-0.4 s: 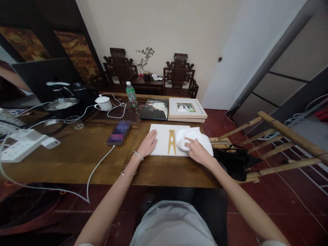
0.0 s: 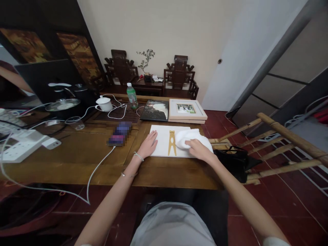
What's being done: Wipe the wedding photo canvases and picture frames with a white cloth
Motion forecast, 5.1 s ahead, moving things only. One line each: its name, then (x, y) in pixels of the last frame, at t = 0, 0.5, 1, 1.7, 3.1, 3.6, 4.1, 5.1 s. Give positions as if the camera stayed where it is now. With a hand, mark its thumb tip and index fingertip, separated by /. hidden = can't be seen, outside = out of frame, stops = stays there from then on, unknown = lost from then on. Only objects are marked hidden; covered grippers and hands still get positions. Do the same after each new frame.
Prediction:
white cloth: (193, 139) (177, 141) (175, 131) (177, 145) (172, 124) (197, 148) (190, 129) (190, 129)
right hand: (193, 149)/(187, 150) (174, 154)/(164, 152) (172, 140)/(164, 138) (174, 158)/(164, 156) (165, 127)/(162, 127) (199, 162)/(190, 162) (190, 136)/(185, 137) (188, 136)/(183, 136)

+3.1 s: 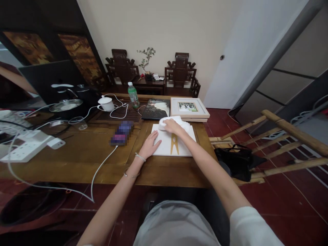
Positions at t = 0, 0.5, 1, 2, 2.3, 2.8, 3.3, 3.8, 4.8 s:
white cloth: (174, 123) (200, 146) (192, 128) (192, 127) (197, 143) (194, 131) (200, 149) (191, 131) (178, 130)
right hand: (167, 126)/(163, 126) (201, 161)/(192, 161) (192, 135)/(187, 135) (190, 135)/(185, 135) (197, 156)/(188, 155) (193, 138)/(188, 139) (202, 163)/(194, 164) (186, 138)/(180, 136) (173, 140)/(166, 136)

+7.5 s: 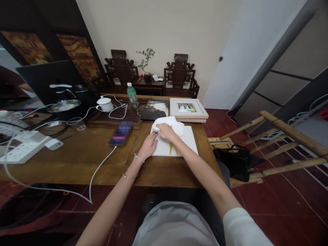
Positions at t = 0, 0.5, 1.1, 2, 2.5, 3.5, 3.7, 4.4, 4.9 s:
white cloth: (168, 125) (192, 132) (193, 132) (193, 131) (198, 149) (196, 150) (191, 136) (197, 152) (181, 130)
right hand: (161, 131)/(157, 130) (192, 141)/(185, 140) (192, 139)/(186, 140) (192, 139)/(186, 140) (200, 163)/(191, 164) (196, 165)/(188, 166) (191, 146)/(185, 147) (199, 167)/(190, 169) (176, 138)/(169, 134)

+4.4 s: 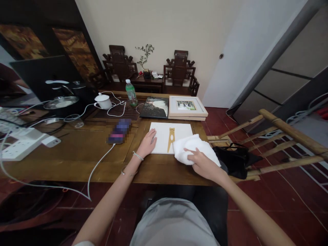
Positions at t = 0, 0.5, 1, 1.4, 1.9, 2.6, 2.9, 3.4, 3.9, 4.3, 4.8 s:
white cloth: (196, 150) (181, 127) (177, 146) (175, 127) (176, 147) (177, 146) (175, 136) (167, 140) (172, 126) (178, 124) (198, 148)
left hand: (156, 137)/(158, 132) (156, 137)/(158, 132) (156, 137)/(158, 132) (156, 138)/(158, 132) (156, 137)/(158, 132) (157, 137)/(159, 132) (157, 137)/(158, 132) (151, 130)/(155, 125) (157, 137)/(160, 132) stops
right hand: (198, 164)/(189, 167) (175, 136)/(168, 132) (173, 160)/(163, 159) (169, 136)/(162, 133) (174, 161)/(165, 161) (173, 161)/(163, 160) (174, 149)/(166, 148) (163, 152)/(156, 155) (164, 132)/(159, 131) (171, 126)/(167, 127) (199, 162)/(190, 164)

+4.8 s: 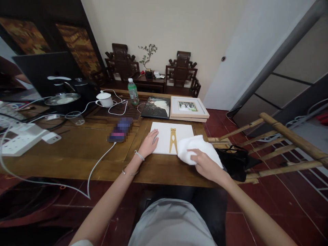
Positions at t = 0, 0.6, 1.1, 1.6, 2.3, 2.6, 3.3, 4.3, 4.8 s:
white cloth: (198, 150) (190, 129) (194, 144) (191, 130) (190, 127) (192, 137) (174, 127) (190, 133) (199, 139)
left hand: (158, 138)/(161, 133) (158, 138)/(160, 133) (158, 138)/(160, 133) (158, 138)/(160, 133) (157, 138)/(160, 133) (158, 138)/(160, 133) (156, 138)/(158, 130) (157, 138)/(153, 130) (150, 127)/(149, 120)
right hand: (200, 164)/(190, 165) (188, 137)/(181, 135) (196, 156)/(188, 159) (189, 140)/(182, 139) (188, 136)/(182, 135) (191, 150)/(182, 148) (169, 139)/(162, 136) (188, 143)/(179, 139) (196, 150)/(188, 142)

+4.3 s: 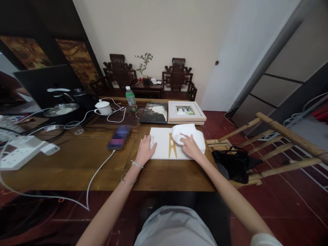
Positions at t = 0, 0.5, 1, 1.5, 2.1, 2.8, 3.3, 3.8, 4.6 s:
white cloth: (188, 136) (197, 141) (191, 142) (212, 167) (208, 134) (199, 151) stops
white wedding couple photo canvas with a stand: (171, 143) (172, 141) (175, 132) (187, 147) (171, 133) (160, 117) (175, 109) (176, 109) (148, 105)
dark bridal photo canvas: (154, 113) (154, 113) (154, 113) (154, 113) (154, 113) (154, 113) (154, 113) (150, 122) (142, 141)
left hand: (156, 143)/(152, 135) (148, 133)/(147, 126) (165, 134)/(158, 116) (167, 160)/(169, 154) (153, 146)/(156, 142) (157, 128)/(153, 120) (158, 124)/(157, 122) unknown
right hand: (187, 146)/(178, 143) (195, 153)/(187, 146) (188, 154)/(188, 147) (203, 143)/(202, 141) (206, 145)/(206, 150) (182, 128)/(169, 121) (196, 122)/(183, 112) (199, 123)/(186, 112) (166, 114)/(155, 106)

